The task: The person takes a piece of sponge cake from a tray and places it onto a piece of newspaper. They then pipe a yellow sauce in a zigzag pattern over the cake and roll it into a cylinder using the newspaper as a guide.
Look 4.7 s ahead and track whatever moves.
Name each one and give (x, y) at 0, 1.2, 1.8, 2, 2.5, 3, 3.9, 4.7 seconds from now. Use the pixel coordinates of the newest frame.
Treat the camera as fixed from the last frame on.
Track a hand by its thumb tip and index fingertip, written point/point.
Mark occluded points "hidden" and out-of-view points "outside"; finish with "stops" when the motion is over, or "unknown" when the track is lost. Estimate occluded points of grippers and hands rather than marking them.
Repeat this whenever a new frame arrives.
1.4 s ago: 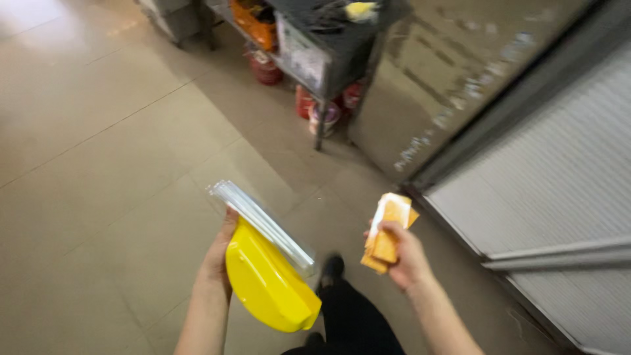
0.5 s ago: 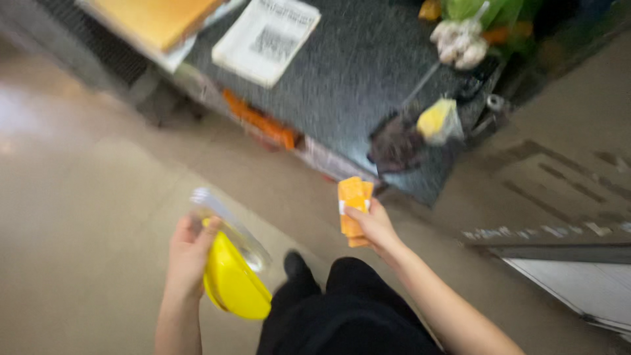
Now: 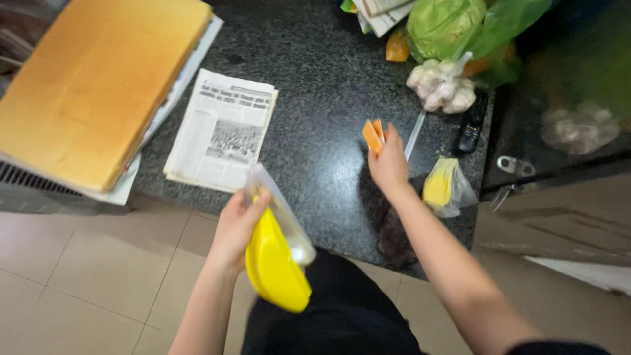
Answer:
yellow banana-shaped plastic trays: (275, 264) (324, 81) (358, 132) (366, 128) stops
clear plastic lids: (283, 212) (362, 51) (355, 56) stops
bunch of orange and white packets: (375, 136) (396, 98) stops
piping bag of yellow sauce: (443, 186) (443, 186) (443, 186) (443, 178) (435, 176) (420, 174) stops
left hand: (268, 195)/(268, 187) (368, 96)/(388, 77) (390, 169)/(404, 158) (384, 170)/(397, 153) (339, 191)/(346, 187) (130, 143)/(132, 132) (83, 175)/(90, 174) (86, 183)/(96, 179)
right hand: (372, 151)/(392, 123) (391, 117)/(420, 95) (411, 173)/(416, 166) (426, 174)/(446, 171) (426, 177)/(458, 172) (188, 163)/(195, 154) (112, 152)/(125, 158) (126, 159)/(136, 159)

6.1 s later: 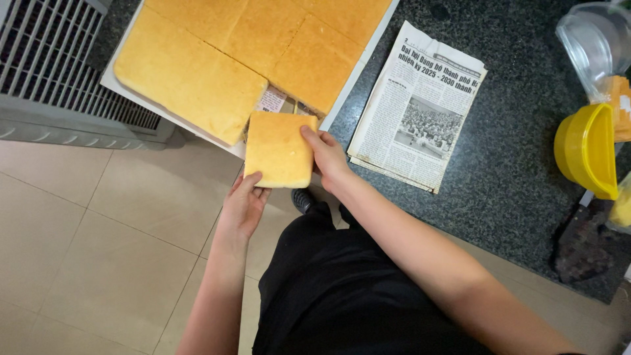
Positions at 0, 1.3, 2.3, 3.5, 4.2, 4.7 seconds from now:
square piece of sponge cake: (280, 150) (272, 144) (270, 153) (430, 146) (414, 115) (420, 113)
left hand: (257, 174)/(257, 160) (242, 163)/(246, 148) (239, 173)/(242, 151) (399, 146)/(398, 128) (392, 110)/(383, 101) (385, 123)/(373, 107)
right hand: (305, 128)/(303, 136) (307, 111)/(288, 113) (306, 135)/(296, 115) (461, 151)/(455, 133) (443, 117)/(447, 107) (445, 128)/(460, 112)

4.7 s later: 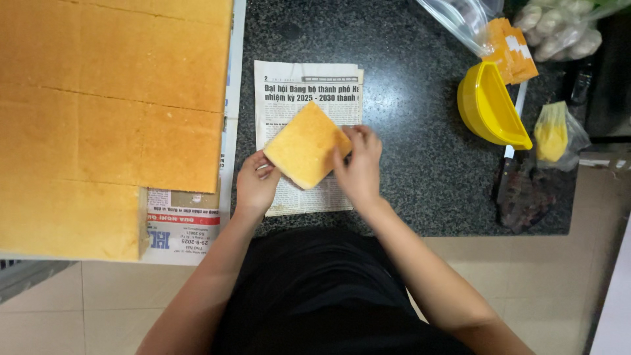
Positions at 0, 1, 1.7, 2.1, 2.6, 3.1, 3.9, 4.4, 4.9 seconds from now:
square piece of sponge cake: (308, 145) (309, 146) (309, 146) (309, 146) (309, 146) (309, 146) (354, 152) stops
piping bag of yellow sauce: (554, 135) (554, 135) (553, 120) (570, 185) (385, 199) (414, 190) (417, 203) (409, 205) (402, 204)
left hand: (280, 167)/(265, 152) (434, 207)/(444, 193) (471, 207)/(467, 193) (566, 203)/(549, 182) (466, 214)/(462, 208) (363, 159)/(365, 112) (360, 145)/(360, 141) (367, 140)/(366, 141) (371, 143)/(369, 142)
right hand: (336, 151)/(345, 130) (497, 199)/(448, 170) (546, 119)/(567, 111) (590, 185)/(610, 162) (391, 203)/(402, 173) (457, 187)/(432, 196) (452, 193)/(437, 207) (446, 192)/(432, 210) (439, 190)/(425, 208)

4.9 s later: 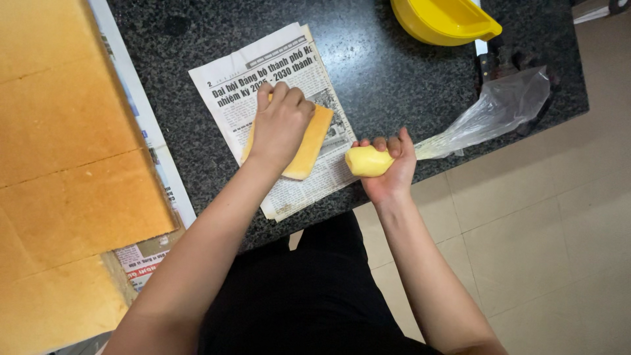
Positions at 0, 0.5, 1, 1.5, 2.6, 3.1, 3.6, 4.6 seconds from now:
piping bag of yellow sauce: (375, 161) (375, 164) (392, 141) (383, 113) (334, 112) (323, 111) (324, 114) (328, 133)
left hand: (307, 112)/(306, 112) (301, 108)/(300, 110) (278, 104)/(277, 97) (239, 132)/(236, 105) (251, 121)/(251, 94) stops
right hand: (406, 130)/(395, 158) (406, 134)/(395, 162) (426, 120)/(406, 113) (436, 87)/(406, 92) (398, 88)/(364, 118) (386, 88)/(354, 117) (385, 91)/(352, 120) (388, 107)/(357, 139)

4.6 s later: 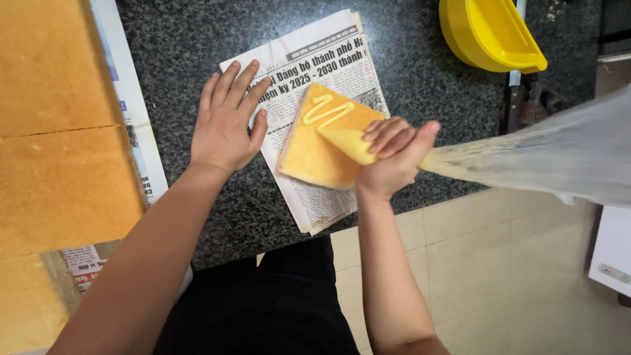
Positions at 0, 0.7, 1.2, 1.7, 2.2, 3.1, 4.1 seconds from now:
piping bag of yellow sauce: (365, 148) (397, 141) (381, 160) (357, 177) (410, 156) (399, 180) (436, 182)
right hand: (438, 131)/(393, 159) (477, 129)/(430, 150) (456, 145)/(411, 169) (424, 153)/(386, 183) (492, 148)/(445, 168) (472, 167)/(431, 188) (481, 176)/(457, 181)

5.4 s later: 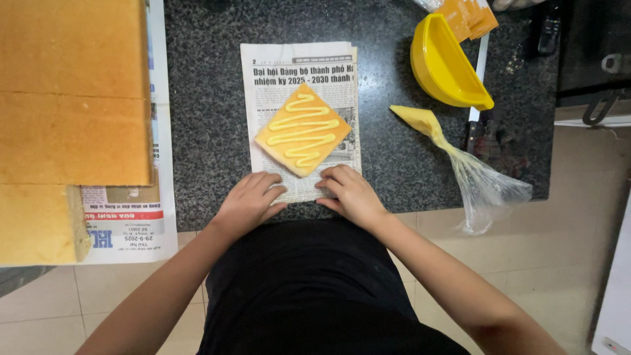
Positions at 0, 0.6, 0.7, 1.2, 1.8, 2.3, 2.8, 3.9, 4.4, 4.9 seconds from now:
green bowl of dark sauce: hidden hidden hidden hidden hidden hidden outside outside outside (317, 38)
left hand: (284, 206)/(282, 189) (285, 201)/(287, 187) (285, 201)/(287, 188) (279, 186)/(283, 180) (289, 179)/(286, 176) (259, 62)/(249, 48) (257, 53)/(224, 2) (242, 28)/(230, 9) (248, 37)/(227, 10) (231, 84)/(225, 63)
right hand: (320, 203)/(320, 186) (317, 199)/(318, 188) (316, 198)/(317, 190) (322, 188)/(321, 179) (320, 179)/(317, 174) (312, 69)/(313, 73) outside outside outside (363, 59)/(359, 63)

